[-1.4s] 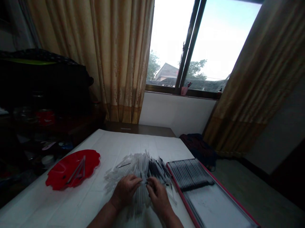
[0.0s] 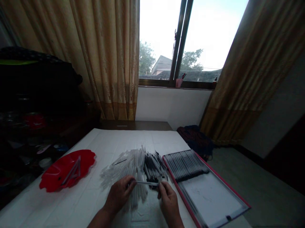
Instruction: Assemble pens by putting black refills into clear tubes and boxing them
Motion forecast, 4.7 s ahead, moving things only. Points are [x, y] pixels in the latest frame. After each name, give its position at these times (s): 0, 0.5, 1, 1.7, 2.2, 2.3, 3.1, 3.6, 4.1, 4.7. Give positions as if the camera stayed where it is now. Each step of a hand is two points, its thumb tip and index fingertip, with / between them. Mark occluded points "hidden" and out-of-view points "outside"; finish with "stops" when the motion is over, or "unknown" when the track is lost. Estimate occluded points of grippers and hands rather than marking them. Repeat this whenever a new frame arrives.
clear pen with black refill: [147, 183] [151, 195] [154, 184] [152, 184] [150, 189] [150, 189] [146, 195] [131, 198] [124, 200] [125, 205]
clear pen cap: hidden hidden hidden [115, 171] [140, 183] [140, 184] [140, 191] hidden hidden hidden
left hand: [136, 182]/[136, 183] [148, 192]/[147, 193] [107, 174]/[111, 172] [114, 177]/[119, 173] [139, 186]/[143, 183] [139, 186]/[143, 184] [137, 193]/[142, 191] [126, 199]/[126, 196] [120, 201]/[122, 201] [122, 205]/[123, 208]
right hand: [159, 183]/[157, 188] [154, 199]/[150, 192] [155, 188]/[152, 185] [155, 190]/[152, 186] [154, 194]/[149, 190] [154, 194]/[149, 190] [150, 199]/[145, 196] [140, 202]/[136, 204] [132, 202]/[128, 203] [132, 206]/[130, 209]

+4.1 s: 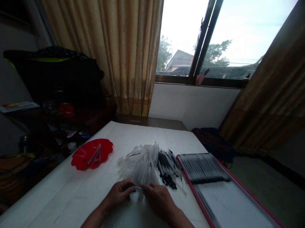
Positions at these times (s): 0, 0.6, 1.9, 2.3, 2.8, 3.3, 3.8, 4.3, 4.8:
red shallow pen box: [222, 191] [222, 191] [222, 191] [222, 191] [222, 191] [215, 182] [199, 155] [192, 151] [191, 153]
clear pen with black refill: [139, 189] [139, 193] [208, 200] hidden hidden hidden hidden hidden hidden
left hand: [136, 188]/[137, 189] [137, 193]/[137, 196] [130, 171]/[128, 170] [128, 171]/[128, 171] [128, 172]/[127, 172] [127, 174]/[128, 173] [130, 174]/[129, 173] [131, 174]/[128, 172] [148, 183]/[149, 174]
right hand: [146, 192]/[143, 192] [145, 195]/[144, 197] [213, 201]/[212, 204] unknown

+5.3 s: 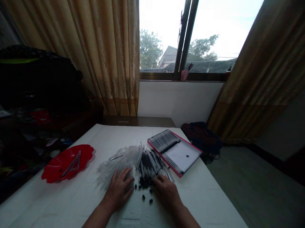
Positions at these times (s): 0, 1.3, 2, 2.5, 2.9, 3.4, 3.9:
clear pen tube: hidden hidden hidden hidden [123, 185] [122, 196] [114, 196]
left hand: [129, 188]/[134, 181] [135, 189]/[142, 186] [120, 193]/[123, 183] [122, 183]/[120, 182] [121, 181]/[122, 180] [122, 201]/[125, 195] [119, 196]/[121, 191]
right hand: [155, 187]/[152, 183] [158, 181]/[155, 177] [154, 187]/[150, 182] [155, 184]/[154, 185] stops

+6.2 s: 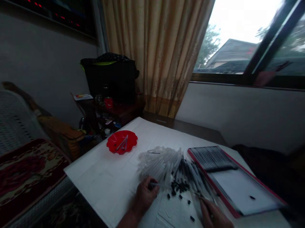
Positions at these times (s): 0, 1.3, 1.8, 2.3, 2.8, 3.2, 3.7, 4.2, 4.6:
clear pen tube: [154, 184] [156, 181] [155, 182] [161, 180] [172, 189] [171, 187] [171, 181] [170, 194] [172, 197]
black pen refill: hidden hidden [197, 179] [205, 175] [195, 184] [188, 184] [178, 182] hidden hidden
small black end plug: [192, 218] [192, 218] [192, 218] [192, 218] [192, 218] [192, 218] [192, 218] [191, 211] [184, 201]
left hand: [159, 187]/[157, 186] [161, 185]/[158, 182] [160, 184]/[158, 182] [166, 182]/[167, 177] [178, 188]/[182, 183] [175, 188]/[179, 183] [171, 185]/[173, 179] [171, 198]/[174, 194] [171, 201]/[174, 197]
right hand: [201, 205]/[198, 199] [202, 198]/[196, 191] [200, 193]/[196, 193] [210, 190]/[208, 191] [209, 181]/[206, 182] [202, 180]/[200, 181] [185, 185]/[181, 179] [193, 214]/[187, 212] [183, 204]/[179, 199]

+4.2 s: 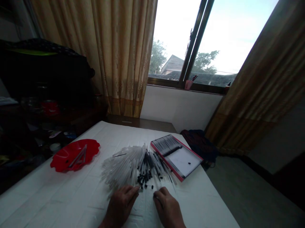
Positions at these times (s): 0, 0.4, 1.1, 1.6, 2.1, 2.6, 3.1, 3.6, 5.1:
clear pen tube: [136, 191] [139, 192] [140, 194] [140, 193] [141, 194] [141, 194] [141, 194] [146, 189] [165, 181]
small black end plug: [155, 196] [147, 190] [144, 193] hidden hidden hidden hidden hidden hidden
left hand: [137, 194]/[140, 189] [138, 196]/[141, 191] [138, 198]/[142, 193] [138, 196]/[141, 192] [138, 197]/[141, 193] [138, 197]/[141, 193] [137, 198]/[141, 193] [136, 193]/[138, 188] [111, 172]/[114, 169]
right hand: [157, 197]/[152, 199] [148, 193]/[144, 191] [144, 192]/[143, 199] [145, 194]/[144, 192] [145, 196]/[145, 191] [145, 196]/[144, 193] [145, 196]/[143, 192] [155, 186]/[153, 187] [174, 184]/[170, 182]

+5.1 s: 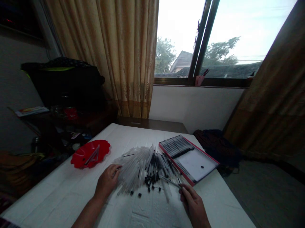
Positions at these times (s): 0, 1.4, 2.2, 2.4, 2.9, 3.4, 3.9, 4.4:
clear pen tube: [173, 184] [164, 189] [164, 191] [164, 190] [161, 194] [161, 195] [190, 162] [184, 166]
clear pen cap: [119, 167] [146, 184] [148, 185] [149, 185] [152, 191] hidden hidden hidden
left hand: [119, 171]/[122, 168] [144, 187]/[148, 186] [147, 188]/[151, 186] [147, 187]/[150, 186] [151, 193]/[155, 191] [151, 196]/[156, 196] [150, 190]/[150, 182] [146, 183]/[146, 181]
right hand: [182, 187]/[179, 185] [173, 192]/[171, 190] [173, 193]/[170, 192] [173, 192]/[170, 192] [170, 198]/[165, 195] [169, 198]/[165, 199] [197, 167]/[194, 166] [192, 169]/[189, 169]

